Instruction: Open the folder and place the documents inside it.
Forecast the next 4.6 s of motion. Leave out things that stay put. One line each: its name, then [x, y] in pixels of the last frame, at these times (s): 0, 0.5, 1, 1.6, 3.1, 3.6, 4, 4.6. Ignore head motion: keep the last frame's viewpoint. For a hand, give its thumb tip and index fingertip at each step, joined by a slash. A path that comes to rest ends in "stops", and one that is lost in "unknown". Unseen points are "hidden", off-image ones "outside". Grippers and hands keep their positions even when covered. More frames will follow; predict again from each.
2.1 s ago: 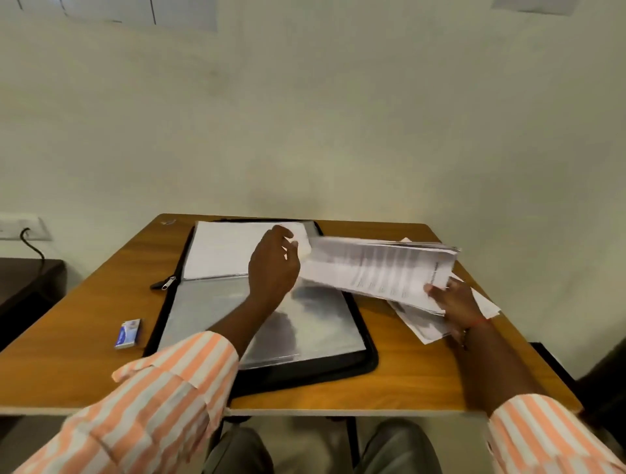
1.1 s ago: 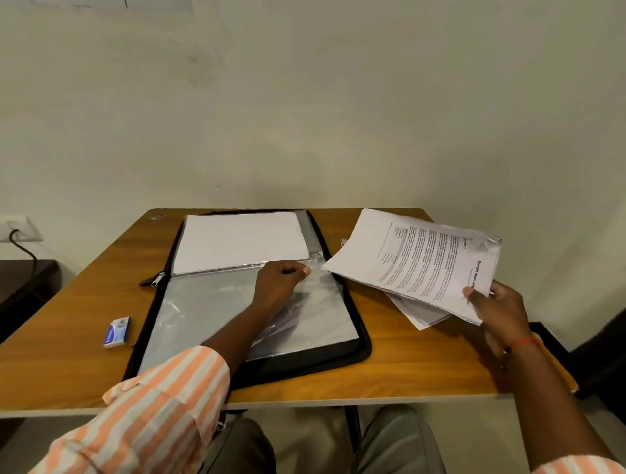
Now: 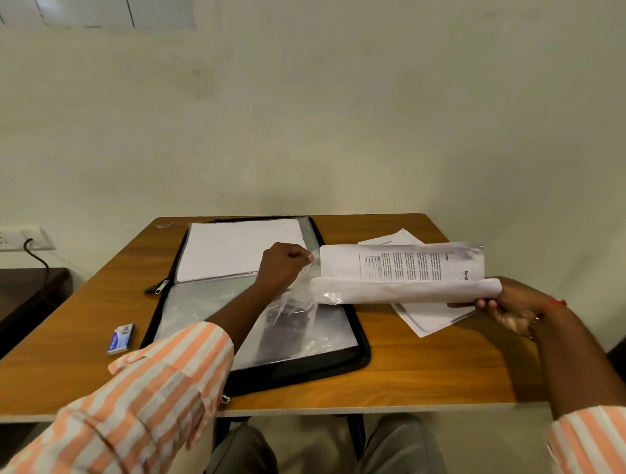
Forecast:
stapled printed documents: [403, 274] [398, 274] [393, 292] [347, 297] [233, 304] [235, 231] [242, 244] [242, 247]
stapled printed transcript: [423, 309] [423, 309] [423, 309] [423, 309] [423, 309] [423, 309] [418, 276] [382, 268]
left hand: [311, 255]/[312, 258] [310, 246]/[313, 249] [326, 310]/[324, 297] [337, 335]/[332, 302] [329, 308]/[329, 289] [292, 273]/[280, 252] [291, 273]/[283, 260] [361, 252]/[354, 252]
right hand: [469, 292]/[457, 289] [461, 287]/[449, 287] [442, 283]/[441, 274] [403, 283]/[404, 279] [324, 284]/[313, 278] [341, 265]/[345, 247] [376, 273]/[377, 270] [350, 273]/[352, 271]

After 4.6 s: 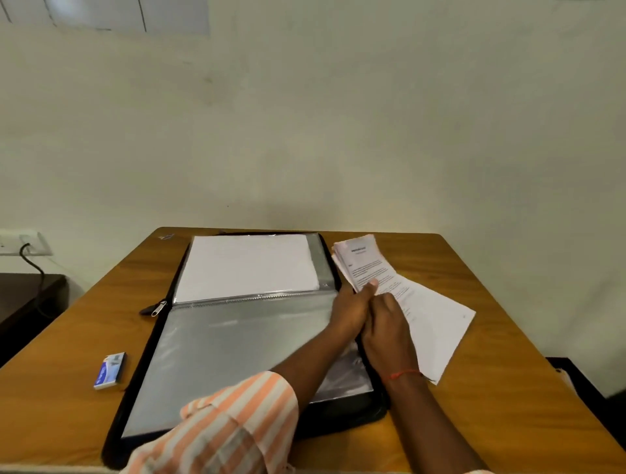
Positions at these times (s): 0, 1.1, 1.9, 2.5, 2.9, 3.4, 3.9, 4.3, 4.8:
stapled printed transcript: [403, 303] [288, 303] [301, 357] [429, 287] [425, 298] [454, 328] [441, 374] [479, 334] [485, 315]
left hand: [378, 281]/[369, 279] [284, 237]/[281, 229] [299, 248]/[303, 237] [341, 326]/[326, 317] [321, 320]/[323, 326] [313, 312]/[316, 319] [328, 306]/[328, 311] [315, 313]/[323, 318] [317, 311]/[324, 323]
right hand: [365, 305]/[366, 300] [365, 263]/[367, 245] [407, 222]/[398, 218] [454, 322]/[457, 301] [458, 327]/[462, 307] [495, 349]/[493, 329] [481, 365]/[464, 335] [510, 351]/[503, 321] [507, 334]/[511, 313]

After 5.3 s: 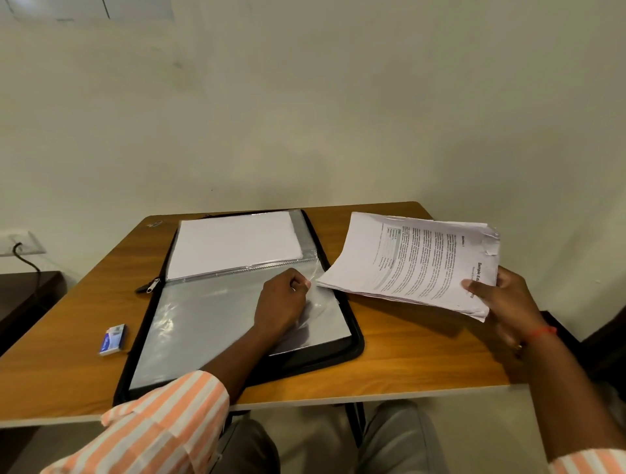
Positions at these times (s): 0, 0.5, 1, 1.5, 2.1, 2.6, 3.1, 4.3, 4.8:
stapled printed transcript: [416, 262] [401, 276] [393, 274] [391, 276] [388, 264] [389, 274] [400, 272] [391, 264] [385, 260]
left hand: [303, 279]/[306, 287] [300, 268]/[306, 271] [302, 281]/[310, 288] [294, 264]/[301, 265] [302, 235]/[303, 241] [319, 310]/[312, 289] [314, 283]/[327, 282] [300, 239]/[304, 245] [308, 242]/[315, 241]
right hand: [463, 282]/[462, 266] [453, 295]/[446, 272] [445, 290]/[436, 267] [445, 299]/[435, 275] [452, 275]/[441, 272] [440, 271]/[436, 256] [455, 275]/[448, 259] [446, 266]/[437, 256] [436, 265]/[428, 253]

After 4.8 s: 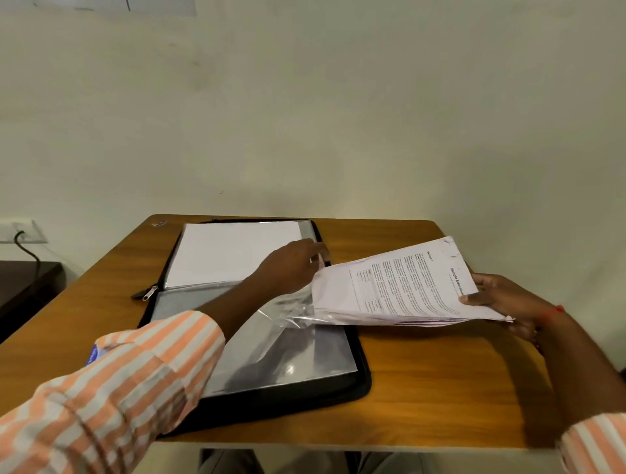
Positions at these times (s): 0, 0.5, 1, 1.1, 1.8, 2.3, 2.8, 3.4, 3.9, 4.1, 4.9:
black zip folder: [249, 305] [238, 302] [238, 302] [239, 303] [235, 303] [233, 303] [234, 302] [239, 302] [236, 307] [237, 309] [247, 305]
stapled printed transcript: [399, 287] [402, 311] [398, 312] [400, 304] [320, 317] [250, 326] [227, 329] [231, 328] [216, 308] [226, 269] [235, 253]
left hand: [318, 261]/[325, 260] [332, 365]/[329, 317] [330, 360]/[340, 339] [330, 374]/[339, 354] [330, 377]/[341, 356] [331, 369]/[340, 351] [325, 357]/[332, 349] [333, 354]/[341, 346] [327, 302]/[336, 293] [329, 316]/[334, 304] [265, 289]/[251, 265]
right hand: [456, 300]/[446, 283] [456, 307]/[444, 297] [451, 308]/[439, 294] [452, 300]/[441, 285] [390, 301]/[387, 296] [336, 301]/[326, 306] [311, 297]/[318, 309] [313, 284]/[317, 302] [338, 302]/[327, 302] [319, 267]/[319, 284] [284, 285]/[296, 265]

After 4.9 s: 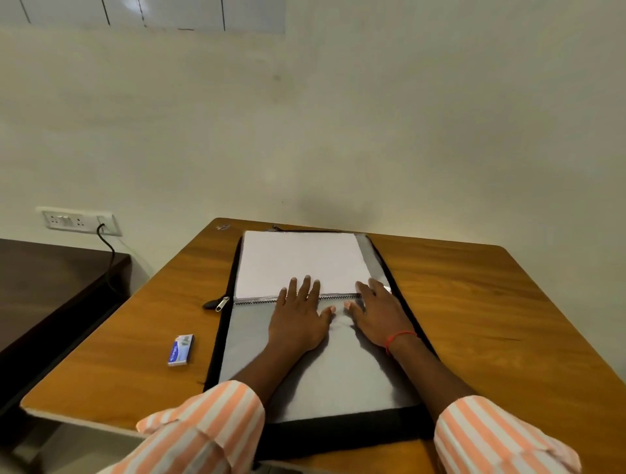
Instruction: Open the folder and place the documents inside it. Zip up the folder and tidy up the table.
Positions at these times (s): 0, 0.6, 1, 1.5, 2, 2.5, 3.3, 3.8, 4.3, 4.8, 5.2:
black zip folder: [309, 318] [359, 325] [368, 328] [369, 325] [391, 320] [433, 344] [388, 312] [383, 305] [390, 309] [391, 313] [394, 314]
stapled printed transcript: [301, 264] [315, 280] [325, 291] [319, 284] [361, 269] [412, 324] hidden hidden hidden hidden hidden
left hand: [331, 304]/[315, 278] [368, 307]/[365, 290] [267, 282]/[233, 278] [245, 272]/[251, 276] [308, 259]/[319, 258] [384, 318]/[405, 298] [300, 308]/[304, 294] [290, 309]/[284, 300] [272, 310]/[285, 308] [277, 315]/[287, 320] [272, 310]/[282, 316]
right hand: [348, 301]/[359, 282] [376, 301]/[395, 291] [387, 306]/[399, 294] [385, 305]/[400, 294] [407, 284]/[407, 274] [526, 255]/[481, 264] [447, 311]/[471, 302] [383, 296]/[396, 283] [295, 317]/[293, 306] [289, 315]/[295, 315] [293, 318]/[301, 318]

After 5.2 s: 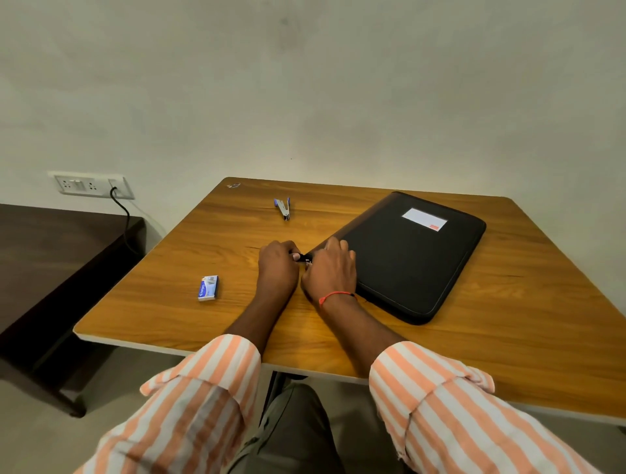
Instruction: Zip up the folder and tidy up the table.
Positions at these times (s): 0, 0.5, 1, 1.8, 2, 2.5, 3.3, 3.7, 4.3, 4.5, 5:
black zip folder: [405, 254] [397, 252] [395, 251] [393, 261] [390, 260] [416, 252] [396, 246] [390, 246] stops
left hand: [289, 256]/[298, 261] [287, 250]/[296, 252] [288, 255]/[293, 252] [368, 321]/[371, 286] [363, 324]/[365, 291] [345, 285]/[347, 254] [374, 274]/[385, 248] [417, 297]/[430, 277] [420, 298]/[429, 281] [429, 296]/[432, 280] [342, 240]/[314, 227]
right hand: [310, 260]/[316, 260] [344, 280]/[351, 284] [396, 309]/[403, 317] [372, 315]/[379, 318] [408, 304]/[418, 311] [430, 293]/[435, 299] [469, 306]/[473, 316] [472, 302]/[474, 309] [495, 252]/[503, 250] [493, 249]/[502, 246] [429, 257]/[457, 245]

